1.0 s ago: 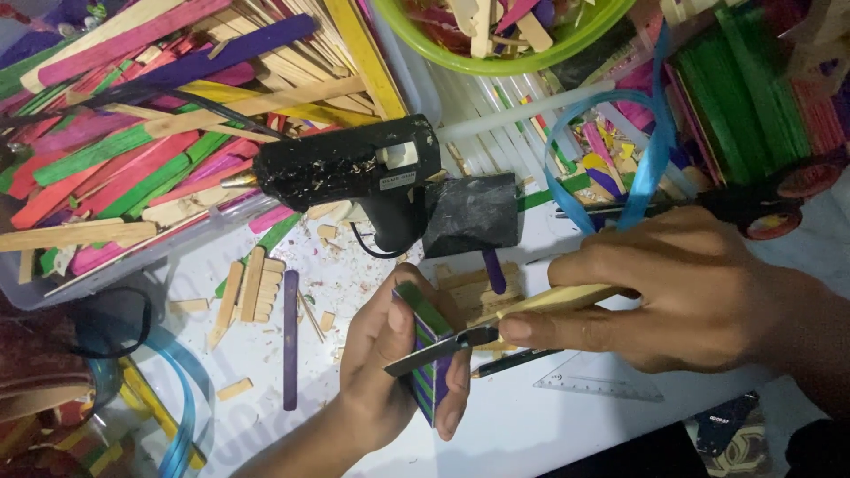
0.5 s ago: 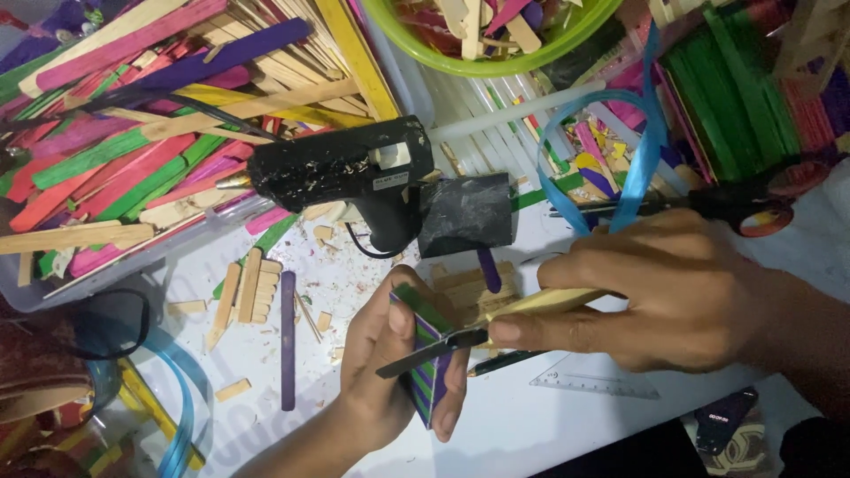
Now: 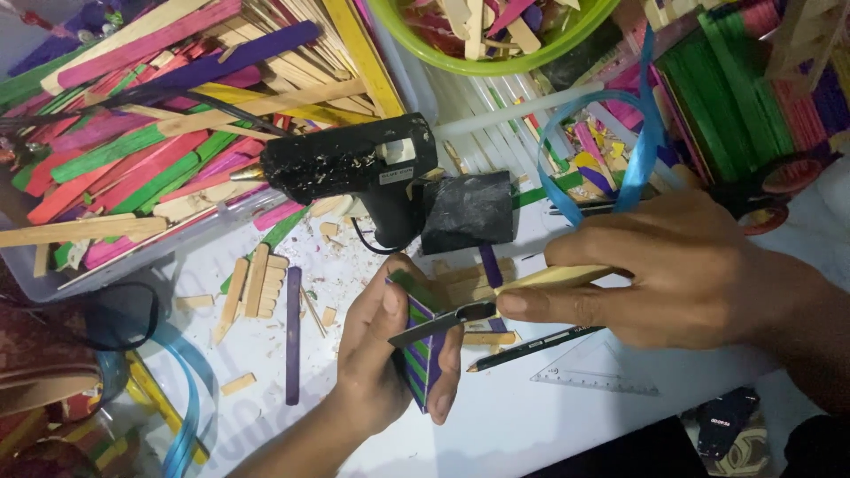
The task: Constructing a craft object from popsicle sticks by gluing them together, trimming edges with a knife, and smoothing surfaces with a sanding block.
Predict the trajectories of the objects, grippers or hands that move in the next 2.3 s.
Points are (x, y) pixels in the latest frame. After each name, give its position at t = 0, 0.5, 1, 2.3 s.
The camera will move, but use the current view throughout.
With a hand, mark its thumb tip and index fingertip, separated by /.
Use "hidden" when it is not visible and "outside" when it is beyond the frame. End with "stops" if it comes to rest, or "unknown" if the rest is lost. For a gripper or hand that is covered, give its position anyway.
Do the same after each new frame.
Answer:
craft knife with wooden handle: (505, 292) (504, 291) (538, 237) (573, 219)
green and purple striped popsicle stick box: (420, 343) (424, 344) (424, 349) (463, 330)
left hand: (396, 289)/(419, 318) (405, 287)/(424, 317) (405, 297)/(423, 322) (429, 299)/(467, 296)
right hand: (577, 275)/(509, 300) (567, 274)/(508, 296) (591, 216)/(557, 236) (554, 249)/(548, 250)

